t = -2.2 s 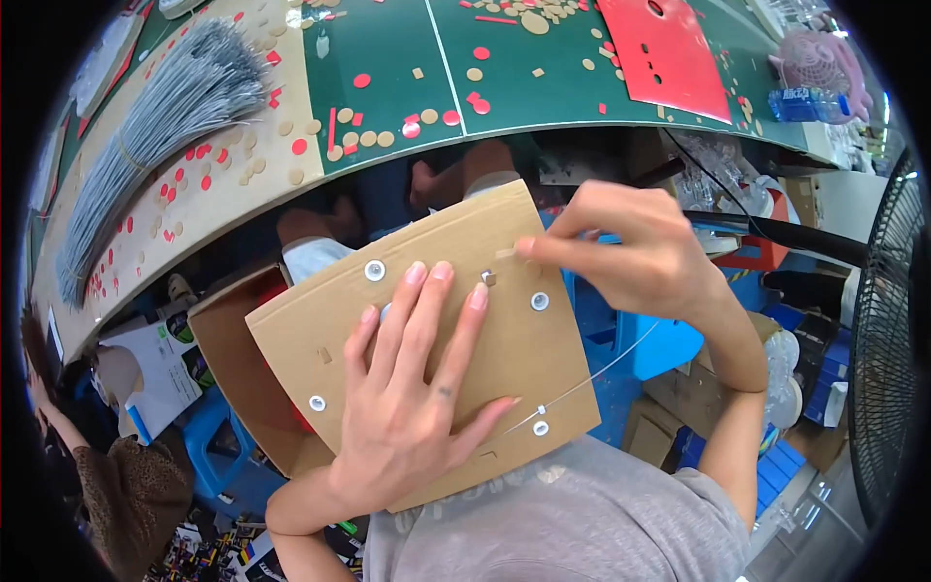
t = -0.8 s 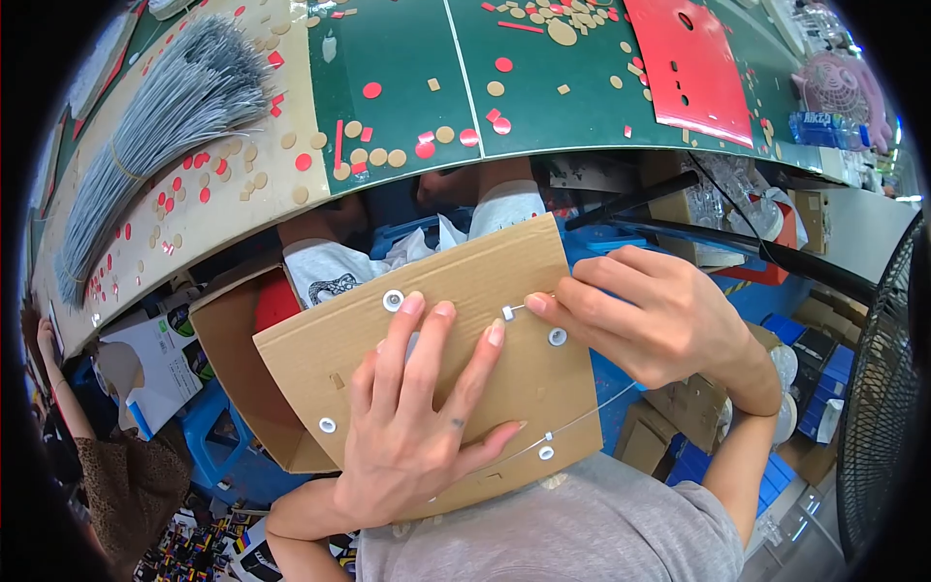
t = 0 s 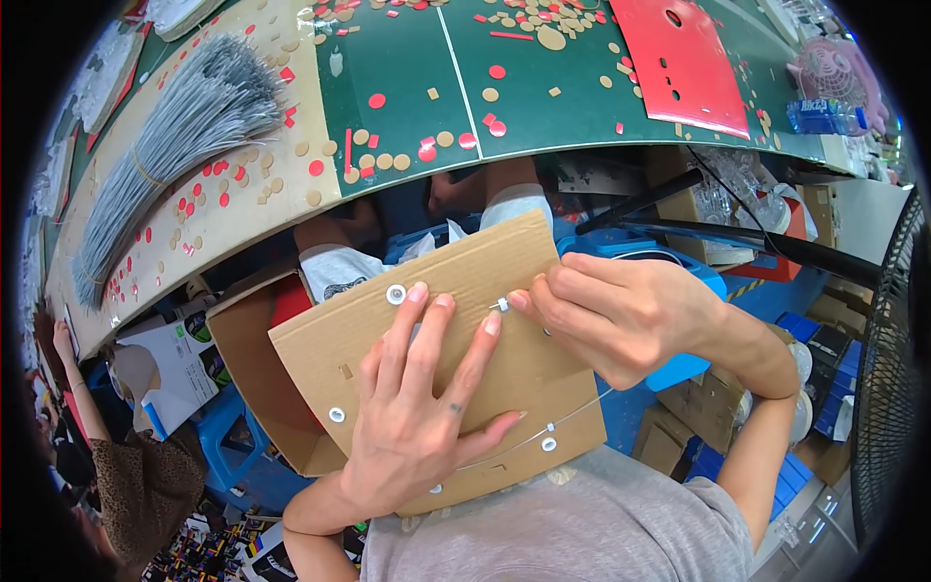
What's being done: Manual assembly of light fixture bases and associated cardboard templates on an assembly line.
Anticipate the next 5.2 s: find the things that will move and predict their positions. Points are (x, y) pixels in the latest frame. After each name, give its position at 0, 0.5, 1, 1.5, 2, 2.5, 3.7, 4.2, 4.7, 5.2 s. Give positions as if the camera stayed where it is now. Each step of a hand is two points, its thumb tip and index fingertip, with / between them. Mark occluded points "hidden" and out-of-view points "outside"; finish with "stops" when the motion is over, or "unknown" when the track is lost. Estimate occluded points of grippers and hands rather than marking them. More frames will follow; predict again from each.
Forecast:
brown cardboard template with fixture base: (442, 361) (446, 364) (449, 386) (453, 400) (454, 388) (465, 371) (464, 370) (461, 361) (465, 369) (457, 353)
thin silver wire tie: (611, 390) (631, 386) (657, 288) (420, 360) (595, 418) (612, 402) (614, 400) (595, 301) (593, 398) (591, 384)
left hand: (500, 414)/(493, 323) (503, 416)/(495, 336) (457, 351)/(467, 335) (364, 370)/(356, 382) (353, 319)/(343, 261) (385, 331)/(353, 257) (375, 325)/(341, 254) (374, 325)/(340, 245) (384, 327)/(339, 243) (378, 310)/(373, 299)
right hand: (587, 324)/(527, 286) (585, 325)/(545, 297) (528, 370)/(518, 343) (481, 355)/(448, 341) (447, 330)/(371, 333) (486, 332)/(415, 320) (459, 344)/(398, 320) (454, 330)/(406, 309) (458, 309)/(408, 310) (454, 300)/(410, 304)

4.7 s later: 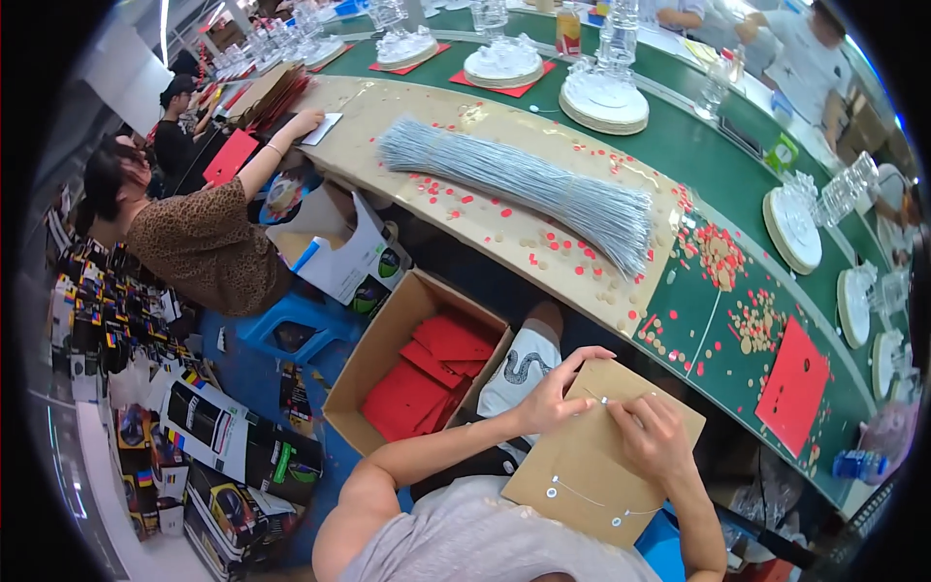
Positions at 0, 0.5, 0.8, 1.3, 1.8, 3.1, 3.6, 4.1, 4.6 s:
brown cardboard template with fixture base: (602, 454) (605, 444) (605, 457) (611, 446) (608, 447) (582, 464) (586, 450) (596, 450) (595, 455)
thin silver wire tie: (647, 511) (650, 505) (623, 416) (668, 467) (659, 473) (613, 502) (616, 493) (626, 498) (623, 500)
left hand: (588, 402)/(610, 349) (595, 393)/(596, 386) (592, 402)/(594, 400) (589, 375)/(589, 381) (589, 385)/(587, 393) (586, 411)/(594, 403) (580, 406)/(595, 391) (599, 412)/(611, 409) (589, 412)/(607, 405)
right hand: (625, 425)/(614, 405) (627, 420)/(617, 403) (655, 459)/(670, 438) (644, 483)/(670, 464) (641, 494)/(654, 473) (628, 432)/(630, 411) (623, 423)/(623, 410) stops

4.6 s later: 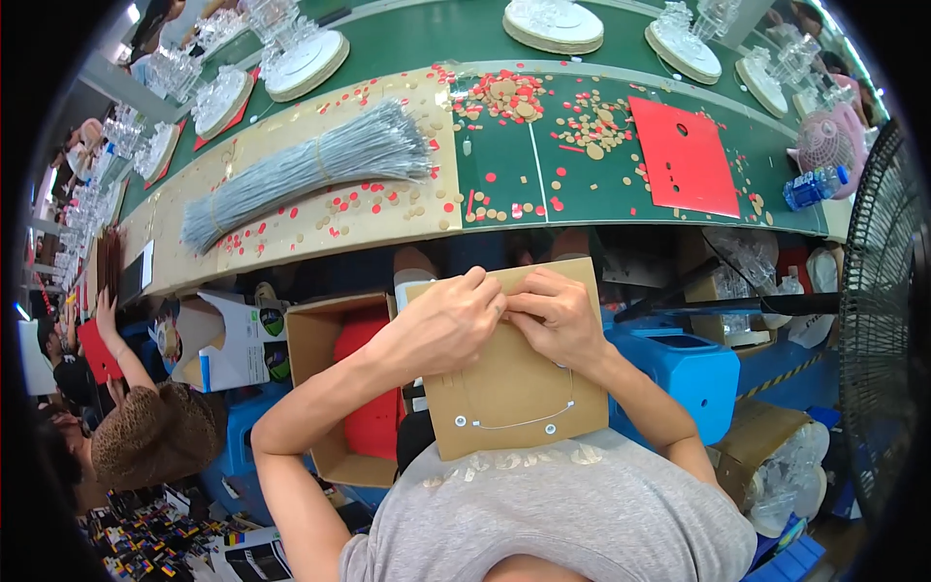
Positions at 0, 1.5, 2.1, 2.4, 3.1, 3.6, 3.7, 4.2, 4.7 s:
brown cardboard template with fixture base: (508, 359) (512, 350) (518, 349) (512, 351) (510, 350) (509, 350) (509, 346) (521, 337) (485, 10)
thin silver wire tie: (572, 381) (569, 379) (573, 363) (572, 358) (573, 363) (570, 365) (573, 360) (573, 318) (513, 19)
left hand: (471, 326)/(482, 308) (465, 314)/(492, 290) (457, 320)/(479, 283) (474, 317)/(481, 266) (477, 318)/(495, 290) (474, 324)/(491, 297) (473, 322)/(492, 294) (469, 297)/(470, 252) (336, 215)/(335, 203)
right hand: (506, 313)/(506, 305) (500, 305)/(505, 296) (501, 294)/(496, 288) (506, 300)/(503, 288) (517, 297)/(510, 288) (515, 311)/(499, 288) (516, 308)/(500, 284) (553, 336)/(561, 315) (547, 71)/(548, 27)

